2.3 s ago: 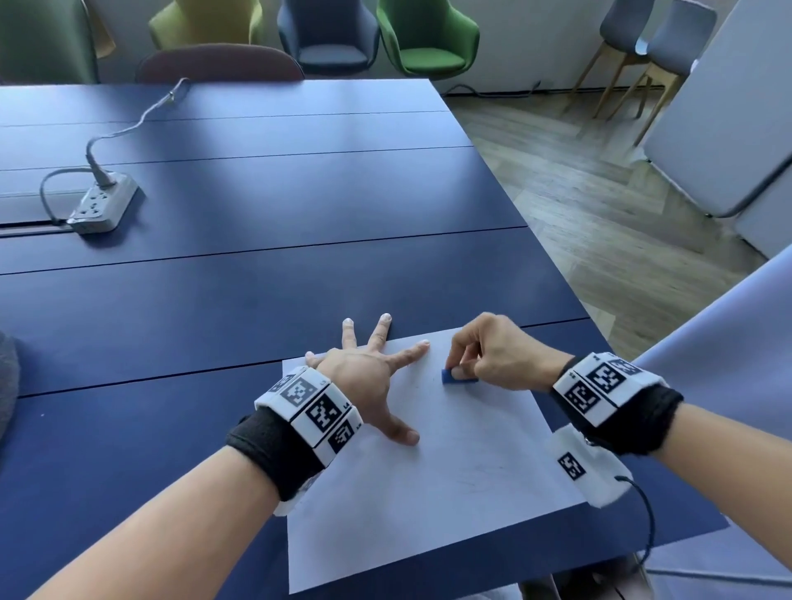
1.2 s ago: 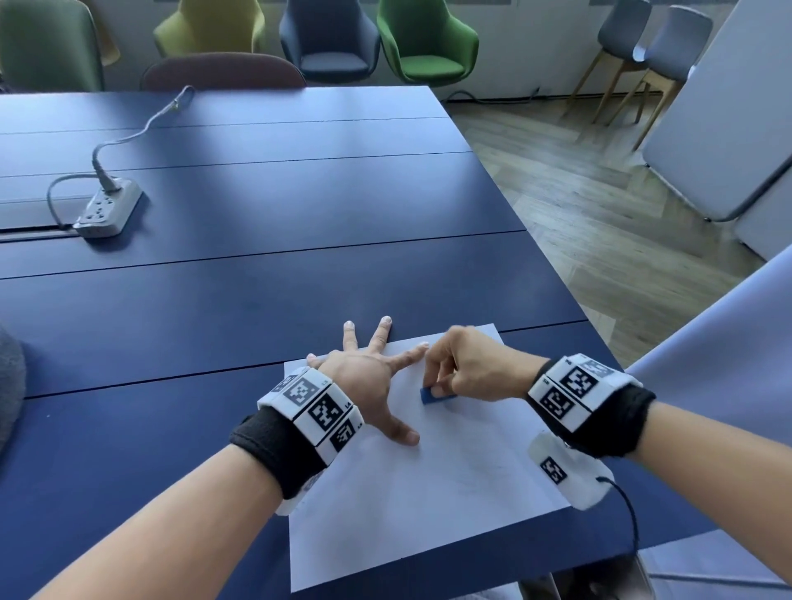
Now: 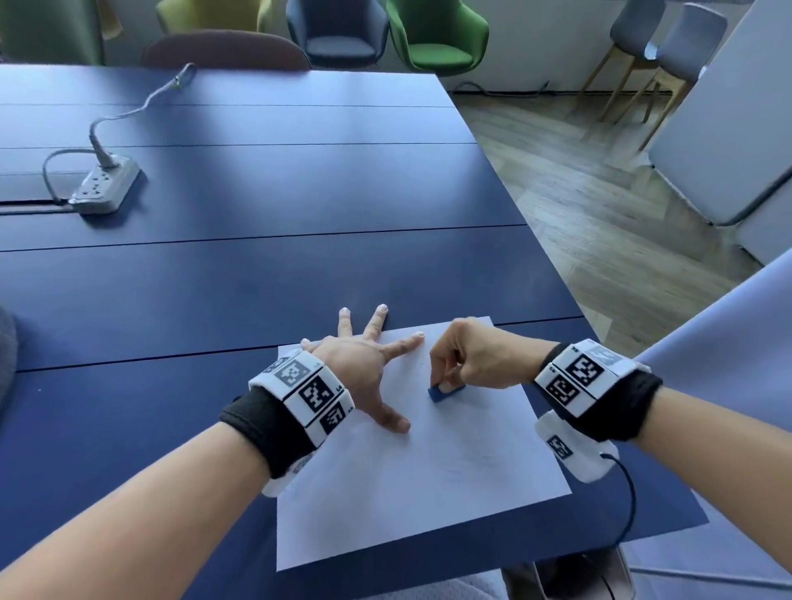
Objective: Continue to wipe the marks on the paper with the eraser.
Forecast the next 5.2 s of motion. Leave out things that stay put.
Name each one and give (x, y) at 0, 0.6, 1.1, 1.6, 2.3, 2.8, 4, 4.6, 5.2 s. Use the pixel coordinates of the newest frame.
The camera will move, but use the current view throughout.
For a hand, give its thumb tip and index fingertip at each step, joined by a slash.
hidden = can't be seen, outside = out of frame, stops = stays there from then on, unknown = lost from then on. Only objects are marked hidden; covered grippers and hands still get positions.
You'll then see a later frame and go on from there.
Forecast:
small blue eraser: (442, 392) (457, 407) (462, 367) (457, 376) (471, 363) (465, 374) (472, 373) (456, 377) (466, 382)
left hand: (406, 437)/(422, 336) (408, 440)/(423, 338) (403, 437)/(449, 341) (403, 438)/(449, 338) (403, 437)/(447, 337) (403, 438)/(447, 338) (405, 435)/(467, 339) stops
right hand: (445, 388)/(435, 388) (460, 403)/(451, 404) (465, 366)/(452, 360) (461, 372)/(449, 369) (473, 360)/(465, 357) (469, 371)/(460, 370) (472, 369)/(474, 366) (463, 377)/(461, 376) (471, 379)/(471, 378)

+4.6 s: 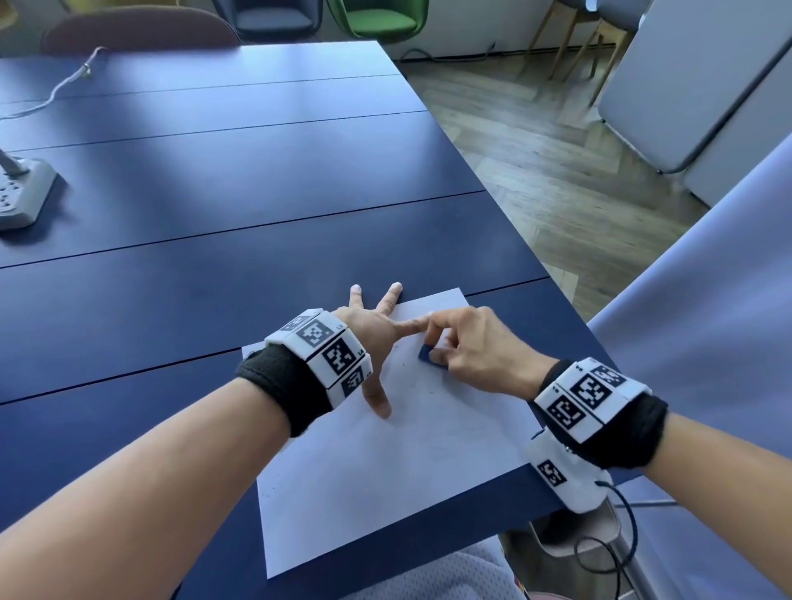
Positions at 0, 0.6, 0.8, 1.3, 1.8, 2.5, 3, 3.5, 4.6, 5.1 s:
small blue eraser: (429, 355) (440, 359) (436, 367) (469, 361) (454, 358) (428, 383) (417, 368) (403, 384) (431, 398) (446, 385)
right hand: (436, 354)/(434, 353) (445, 355)/(444, 355) (443, 367)/(441, 368) (471, 358)/(474, 358) (457, 355)/(460, 353) (439, 383)/(430, 386) (430, 367)/(416, 369) (416, 378)/(404, 381) (439, 395)/(430, 395) (450, 381)/(445, 380)

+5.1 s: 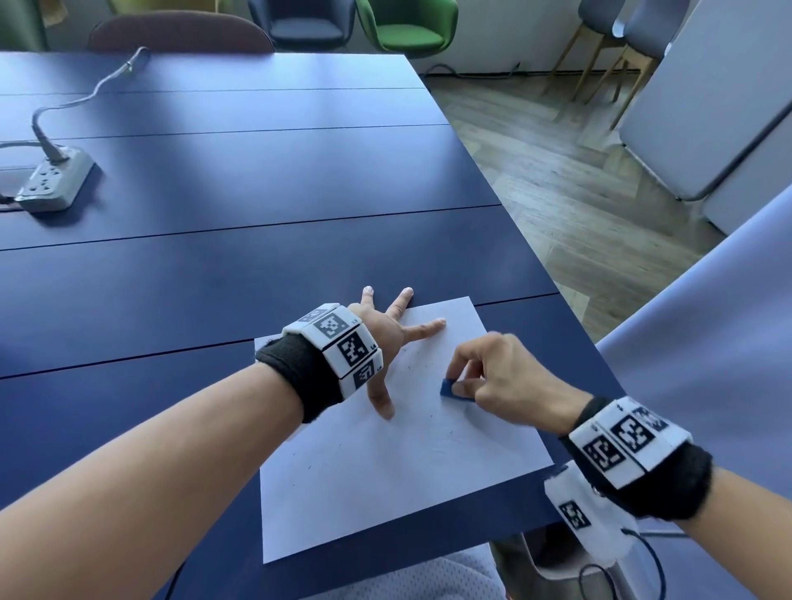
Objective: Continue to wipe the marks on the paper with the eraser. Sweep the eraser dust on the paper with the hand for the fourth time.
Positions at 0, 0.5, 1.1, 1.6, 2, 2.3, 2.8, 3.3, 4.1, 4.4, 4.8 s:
small blue eraser: (450, 390) (462, 408) (441, 425) (515, 476) (520, 488) (524, 488) (521, 487) (521, 483) (477, 402) (474, 382) (458, 398)
left hand: (386, 425)/(441, 320) (385, 425)/(442, 322) (387, 425)/(442, 322) (397, 412)/(438, 334) (528, 503)/(493, 458) (397, 437)/(344, 388) (417, 446)/(355, 393) (371, 475)/(315, 445) (389, 468)/(441, 350) stops
right hand: (454, 386)/(450, 384) (465, 396)/(474, 400) (445, 423)/(449, 424) (523, 485)/(523, 488) (539, 499)/(529, 500) (540, 494)/(531, 502) (528, 493)/(527, 499) (525, 492)/(531, 500) (476, 403)/(479, 389) (473, 383)/(472, 379) (458, 396)/(457, 396)

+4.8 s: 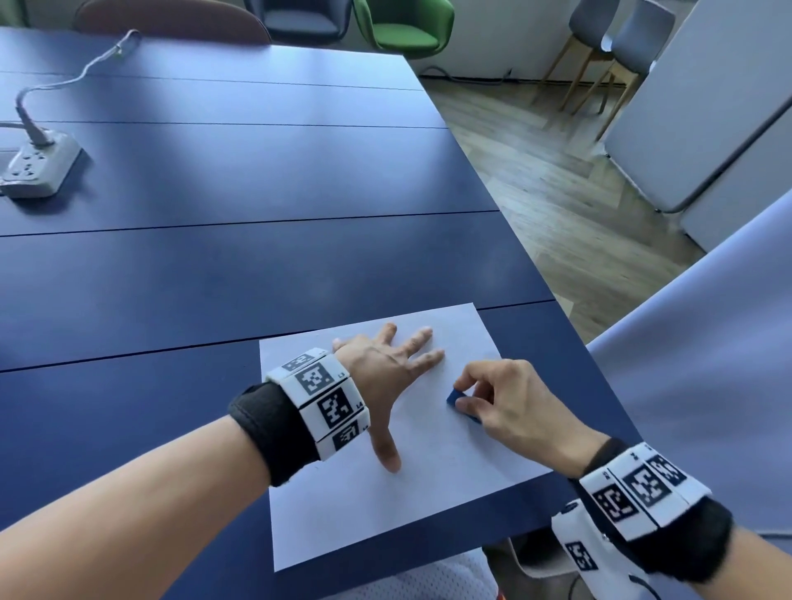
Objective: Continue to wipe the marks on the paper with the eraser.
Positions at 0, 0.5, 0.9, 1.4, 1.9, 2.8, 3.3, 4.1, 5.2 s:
small blue eraser: (459, 402) (447, 409) (464, 425) (473, 423) (454, 419) (445, 429) (452, 445) (485, 423) (476, 443)
left hand: (388, 471)/(442, 349) (392, 472)/(452, 358) (394, 474)/(468, 369) (397, 472)/(472, 371) (400, 471)/(474, 368) (400, 470)/(474, 367) (400, 470)/(474, 367) (397, 474)/(477, 366) (402, 472)/(480, 368)
right hand: (459, 399)/(458, 399) (445, 402)/(448, 405) (457, 417)/(471, 433) (472, 414)/(483, 428) (456, 408)/(467, 423) (446, 421)/(457, 436) (449, 441)/(460, 457) (481, 417)/(488, 431) (469, 442)/(475, 455)

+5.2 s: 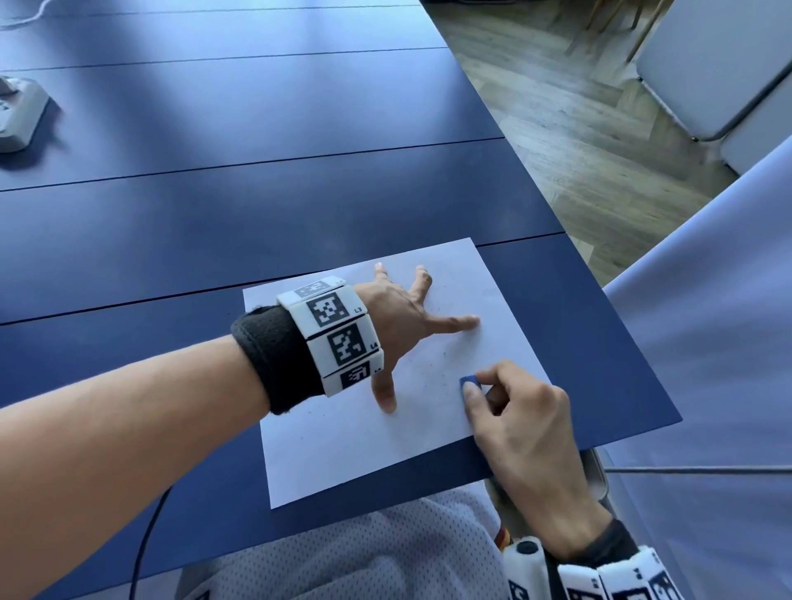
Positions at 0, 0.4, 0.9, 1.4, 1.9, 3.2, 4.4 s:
small blue eraser: (469, 382) (446, 403) (526, 364) (488, 347) (494, 338) (512, 356) (474, 402)
left hand: (393, 413)/(476, 307) (388, 413)/(479, 309) (391, 418)/(480, 314) (429, 408)/(489, 309) (437, 406)/(493, 307) (436, 407)/(495, 308) (434, 428)/(503, 317)
right hand: (462, 382)/(467, 394) (443, 403)/(450, 416) (530, 355)/(536, 369) (484, 342)/(494, 355) (493, 332)/(502, 344) (513, 348)/(522, 358) (469, 402)/(481, 415)

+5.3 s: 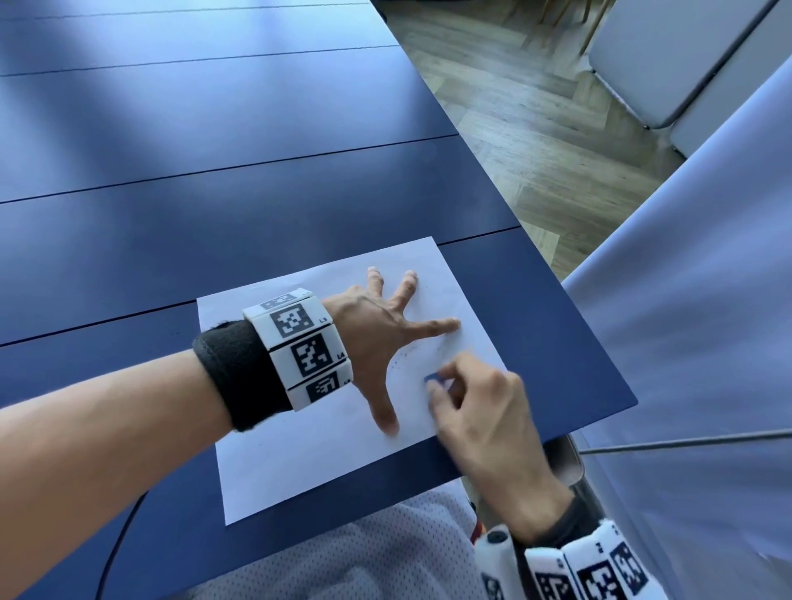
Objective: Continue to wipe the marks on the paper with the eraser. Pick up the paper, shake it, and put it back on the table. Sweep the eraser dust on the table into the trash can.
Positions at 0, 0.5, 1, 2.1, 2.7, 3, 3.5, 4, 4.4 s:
small blue eraser: (433, 380) (432, 353) (498, 289) hidden hidden hidden hidden hidden hidden
white sheet of paper: (346, 361) (346, 361) (346, 361) (346, 361) (304, 315) (264, 242) (250, 241) (260, 227) (324, 151)
left hand: (398, 433)/(463, 314) (391, 435)/(440, 287) (369, 427)/(409, 288) (362, 428)/(394, 291) (114, 310)/(122, 337) outside outside outside (128, 87)/(131, 97)
right hand: (427, 379)/(436, 391) (432, 347)/(438, 350) (499, 283)/(505, 287) (446, 297)/(441, 296) (412, 252)/(419, 258) (422, 213)/(424, 215) (403, 242)/(409, 256) (437, 248)/(440, 254) (484, 288)/(479, 285)

